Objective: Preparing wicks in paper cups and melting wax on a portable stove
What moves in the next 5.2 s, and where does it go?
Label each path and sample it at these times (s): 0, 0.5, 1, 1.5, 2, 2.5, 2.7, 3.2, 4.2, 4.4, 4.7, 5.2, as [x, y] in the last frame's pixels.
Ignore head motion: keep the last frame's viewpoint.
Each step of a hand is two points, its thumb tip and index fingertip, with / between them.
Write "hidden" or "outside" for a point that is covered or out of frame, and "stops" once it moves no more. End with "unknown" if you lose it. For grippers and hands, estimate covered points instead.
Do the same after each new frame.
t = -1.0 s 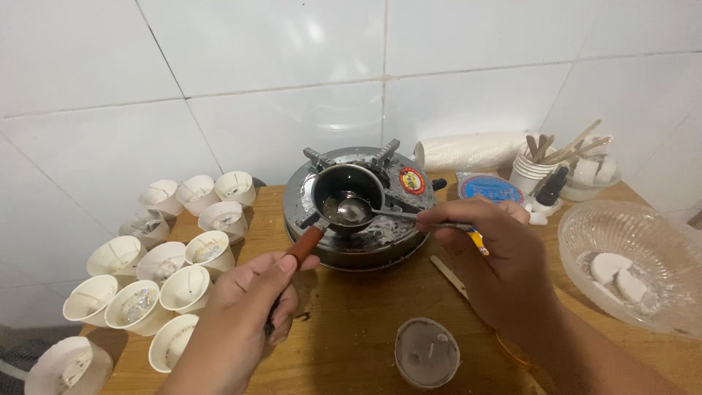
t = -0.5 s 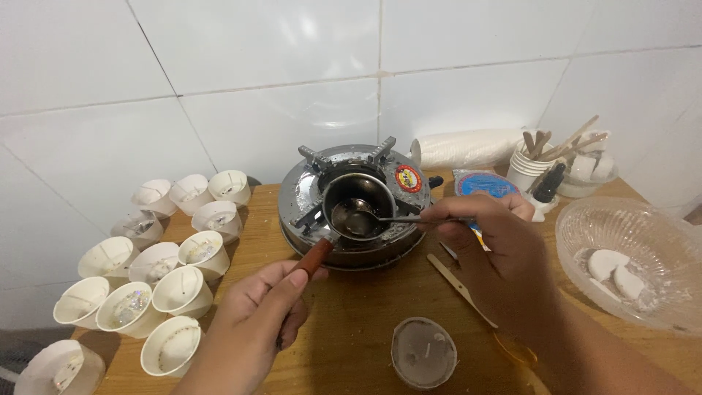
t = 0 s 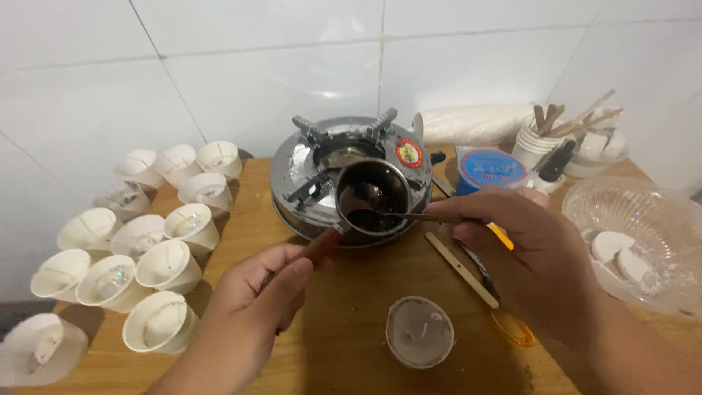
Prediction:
small metal pot with wooden handle: [371, 201] [378, 202] [379, 208] [378, 208] [383, 216] [385, 225] [388, 233] [388, 239] [366, 212] [356, 203] [358, 206] [362, 207]
metal spoon: [408, 216] [413, 214] [424, 200] [417, 222] [424, 217] [433, 219] [437, 221] [443, 232] [460, 242] [456, 250] [449, 259] [436, 269]
left hand: [306, 265]/[320, 273] [316, 276]/[331, 277] [315, 277]/[332, 277] [314, 276]/[328, 284] [309, 276]/[328, 287] [306, 276]/[321, 291] [304, 278]/[319, 294] [302, 279]/[315, 299] [276, 262]/[299, 281] [266, 262]/[272, 298] [268, 263]/[287, 289] [271, 265]/[297, 272]
right hand: [462, 223]/[435, 211] [472, 216]/[451, 216] [492, 210]/[473, 211] [474, 207]/[456, 222] [498, 191]/[470, 202] [513, 183]/[479, 193] [515, 181]/[479, 193] [516, 178]/[485, 190] [522, 173]/[506, 198] [507, 184]/[492, 205] [494, 194]/[475, 219] [473, 202]/[452, 228]

